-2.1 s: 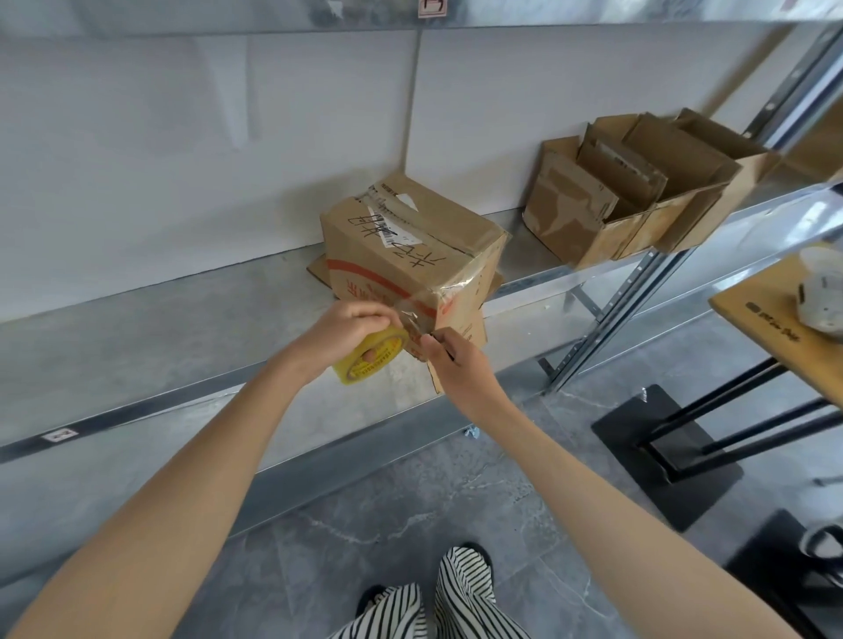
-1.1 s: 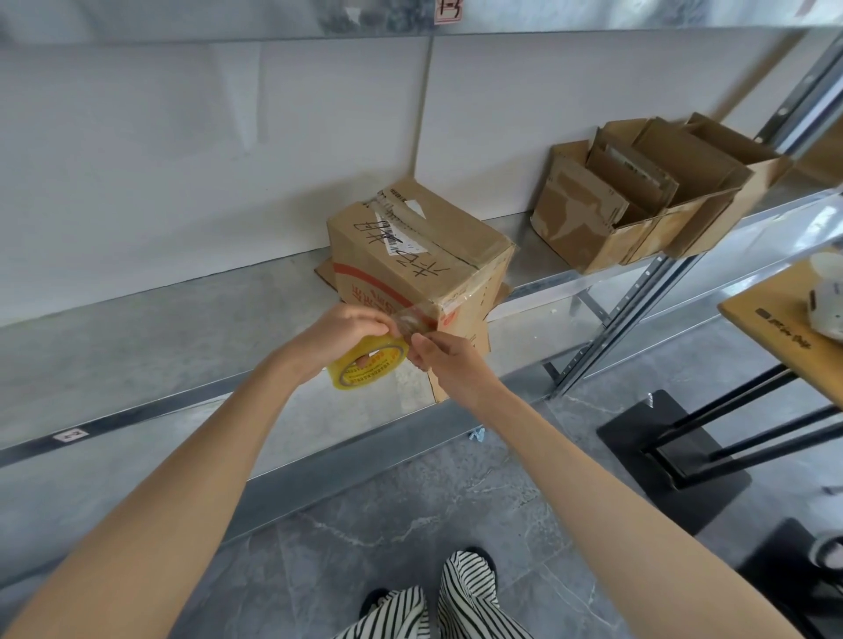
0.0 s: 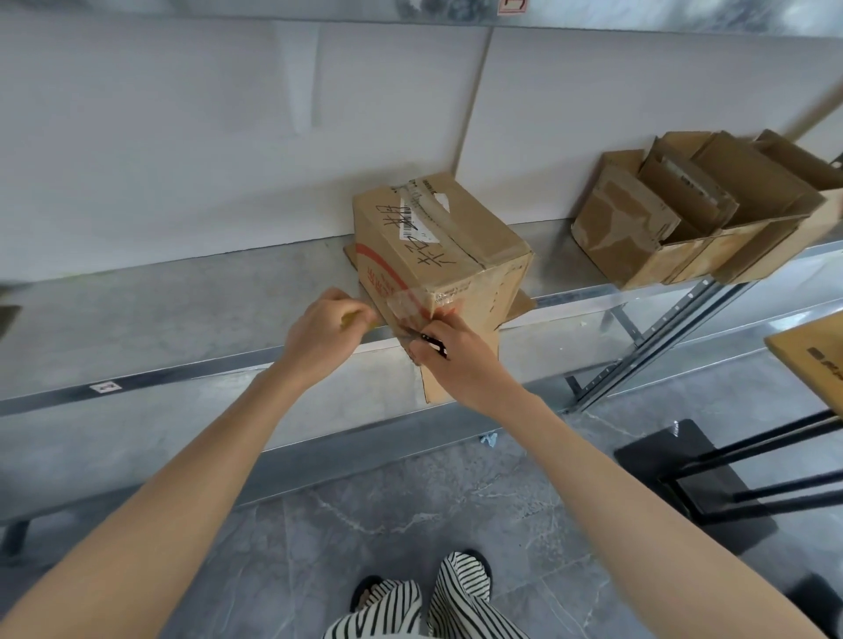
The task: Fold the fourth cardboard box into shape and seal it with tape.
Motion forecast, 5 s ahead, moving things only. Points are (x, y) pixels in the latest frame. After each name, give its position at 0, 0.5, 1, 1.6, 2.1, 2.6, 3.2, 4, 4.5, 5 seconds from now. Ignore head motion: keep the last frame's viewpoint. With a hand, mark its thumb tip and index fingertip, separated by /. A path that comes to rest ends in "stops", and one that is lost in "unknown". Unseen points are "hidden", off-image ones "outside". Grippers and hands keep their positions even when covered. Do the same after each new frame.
brown cardboard box with red print: (440, 264) (440, 264) (440, 264) (440, 264) (442, 232) (476, 231) (521, 226) (541, 214) (576, 197) (552, 206)
yellow tape roll: (349, 320) (313, 329) (269, 304) (248, 324) stops
small black snips: (427, 340) (402, 335) (394, 332) (394, 329) (442, 309) (511, 231) (516, 235) (525, 262) (537, 269) (537, 269)
left hand: (372, 312)/(379, 321) (325, 321)/(327, 303) (264, 332)/(274, 301) (313, 289)/(307, 275) (362, 280)/(371, 286) (376, 275)/(375, 274) (389, 252)/(386, 231) (401, 246)/(385, 242) (455, 261)/(410, 241) (445, 278)/(407, 245)
right hand: (416, 338)/(419, 343) (390, 334)/(396, 341) (379, 332)/(386, 334) (378, 330)/(385, 334) (423, 310)/(422, 304) (479, 240)/(494, 239) (504, 232)/(500, 254) (524, 270)/(525, 258) (468, 263)/(448, 244) (469, 276)/(451, 235)

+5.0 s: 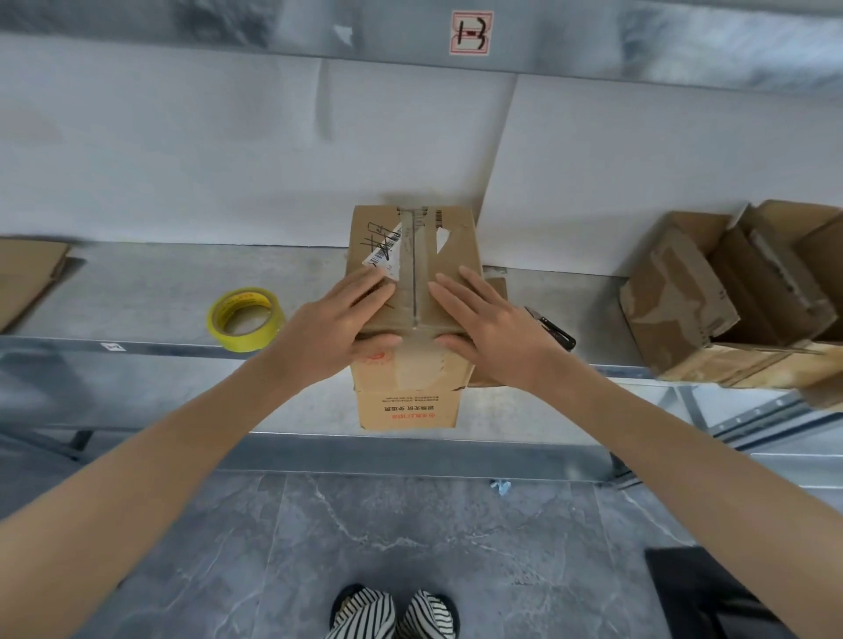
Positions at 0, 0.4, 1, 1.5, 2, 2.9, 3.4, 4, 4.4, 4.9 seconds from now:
brown cardboard box with red print: (414, 303) (411, 302) (425, 314) (411, 317) (396, 312) (359, 314) (383, 313) stops
left hand: (399, 328)/(382, 281) (393, 318)/(371, 287) (380, 280)/(367, 239) (363, 247)/(349, 221) (349, 281)/(323, 249) (354, 340)/(324, 295) (329, 326)/(310, 287) (346, 317)/(333, 278) (317, 317)/(297, 267) (227, 351)/(232, 339)
right hand: (433, 331)/(432, 280) (420, 326)/(427, 297) (456, 301)/(486, 271) (450, 324)/(484, 285) (404, 355)/(453, 323) (386, 307)/(420, 277) (410, 304)/(431, 261) (402, 295)/(412, 276) (404, 286)/(415, 254) (396, 290)/(400, 266)

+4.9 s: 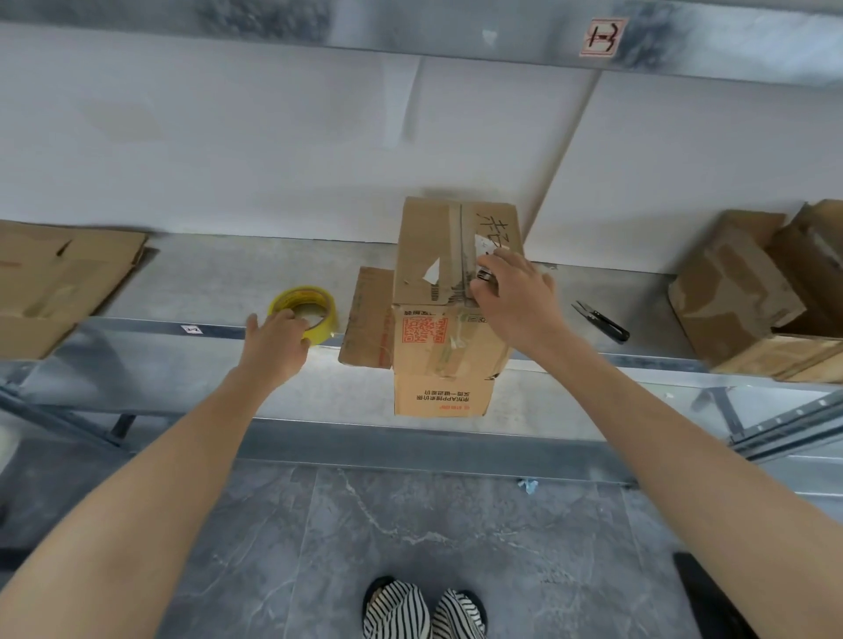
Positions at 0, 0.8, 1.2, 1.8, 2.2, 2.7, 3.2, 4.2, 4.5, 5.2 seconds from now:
brown cardboard box with red print: (452, 300) (444, 302) (444, 302) (444, 302) (444, 302) (444, 302) (444, 302) (444, 302) (501, 297) (518, 292)
yellow tape roll: (303, 315) (369, 260) (375, 264) (335, 319) (329, 308) (339, 297) (356, 304) (397, 324) (461, 327) (469, 327)
small black snips: (602, 323) (602, 323) (602, 323) (602, 323) (602, 323) (602, 323) (602, 323) (615, 274) (542, 245) (511, 265)
left hand: (302, 334)/(304, 324) (381, 272)/(377, 269) (405, 252)/(354, 276) (362, 301)/(311, 320) (357, 293)/(313, 302) (358, 285)/(319, 293) (377, 299)/(349, 312) (436, 307)/(407, 334) (497, 308)/(477, 334) (489, 326)/(495, 323)
right hand: (478, 276)/(478, 254) (410, 244)/(409, 245) (497, 224)/(497, 228) (561, 290)/(558, 294) (565, 299)/(562, 302) (569, 302)/(565, 306) (531, 306)/(526, 310) (609, 276)/(610, 291) (535, 246)/(535, 251) (496, 292)/(511, 252)

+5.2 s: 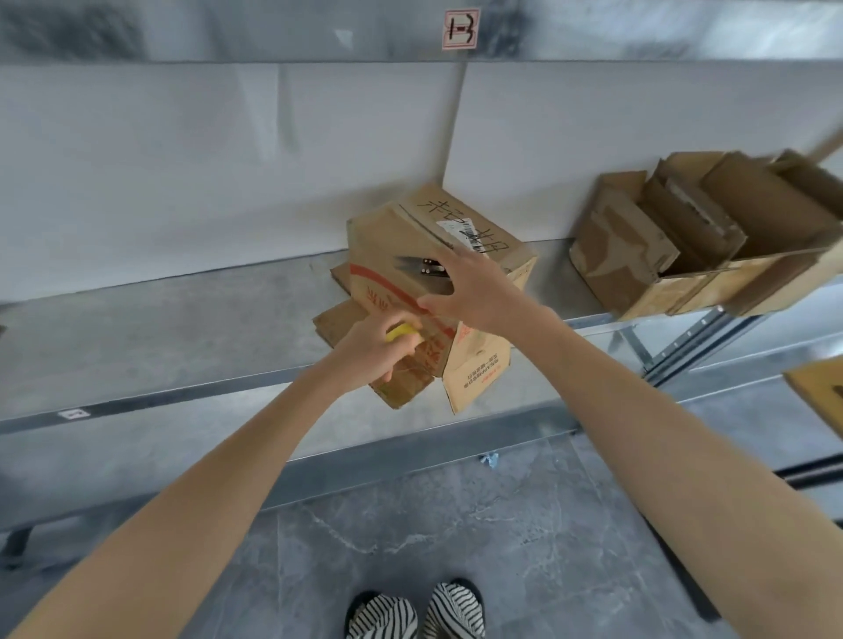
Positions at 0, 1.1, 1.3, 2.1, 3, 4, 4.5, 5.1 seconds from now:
yellow tape roll: (399, 333) (389, 362) (390, 362) (394, 362) (395, 363) (395, 359) (364, 334) (296, 346)
small black snips: (425, 266) (439, 365) (441, 369) (441, 369) (450, 369) (453, 371) (459, 283) (429, 232)
left hand: (418, 331)/(424, 326) (414, 328)/(424, 341) (415, 329)/(425, 340) (413, 329)/(426, 341) (413, 329)/(427, 340) (420, 340)/(426, 342) (394, 330)/(391, 334) (307, 327)/(318, 333)
right hand: (417, 295)/(423, 251) (449, 351)/(444, 372) (454, 361)/(449, 378) (454, 361)/(446, 382) (458, 356)/(448, 380) (450, 357)/(445, 372) (439, 301)/(465, 277) (417, 246)/(434, 228)

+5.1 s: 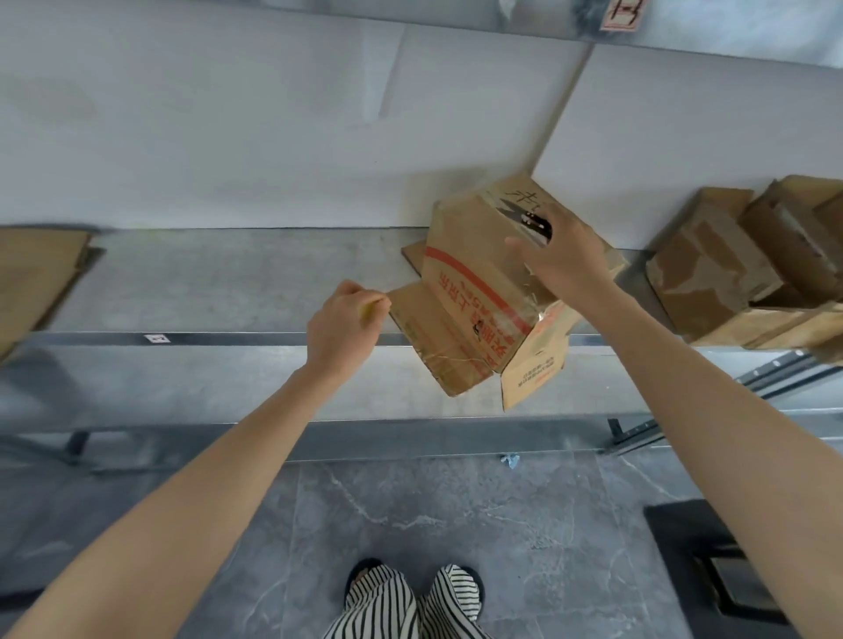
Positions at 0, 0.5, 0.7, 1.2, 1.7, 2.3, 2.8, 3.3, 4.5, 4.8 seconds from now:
brown cardboard box with red print: (507, 279) (506, 279) (507, 279) (514, 283) (504, 284) (486, 280) stops
yellow tape roll: (367, 312) (330, 295) (322, 302) (327, 307) stops
small black snips: (528, 220) (582, 210) (593, 211) (608, 223) (612, 250) (595, 289) (598, 306) stops
left hand: (381, 296)/(388, 304) (346, 317)/(353, 287) (336, 332)/(349, 299) (509, 309)/(512, 324) (476, 298)/(477, 286) (470, 265)/(453, 247) (486, 256)/(459, 234) (456, 260)/(441, 241) (475, 273)/(445, 254) (483, 269)/(453, 253)
right hand: (504, 233)/(522, 218) (579, 212)/(582, 220) (594, 215)/(596, 220) (599, 221)/(591, 237) (586, 240)/(582, 266) (583, 289)/(581, 305) (565, 235)/(557, 226) (559, 245)/(543, 219) (574, 249)/(546, 235) (571, 247)/(545, 237)

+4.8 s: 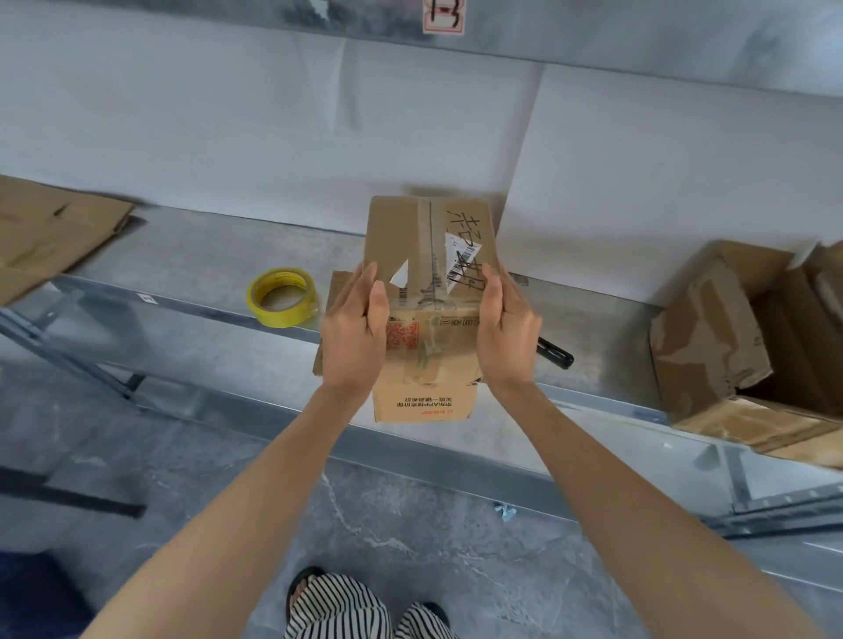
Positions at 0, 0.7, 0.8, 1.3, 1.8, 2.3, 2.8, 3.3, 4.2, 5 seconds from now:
brown cardboard box with red print: (428, 300) (373, 299) (372, 322) (379, 324) (414, 302) (503, 339) (519, 330) (510, 320) (645, 346) (583, 320)
small black snips: (552, 352) (552, 352) (552, 352) (552, 352) (552, 352) (552, 352) hidden hidden (527, 337) (429, 313)
left hand: (377, 282)/(374, 264) (468, 343)/(439, 281) (466, 378)/(449, 321) (351, 352)/(310, 305) (326, 362)/(322, 372) (467, 401)/(484, 394) (427, 388)/(436, 336) (444, 372)/(438, 297) (516, 356)/(533, 323) (420, 338)/(421, 307)
right hand: (496, 279)/(481, 265) (467, 335)/(453, 318) (474, 324)/(454, 321) (444, 316)/(451, 277) (522, 321)/(505, 286) (505, 320)/(564, 234) (591, 344)/(620, 288) (577, 358)/(592, 321) (714, 410)/(744, 395) (646, 367)/(671, 351)

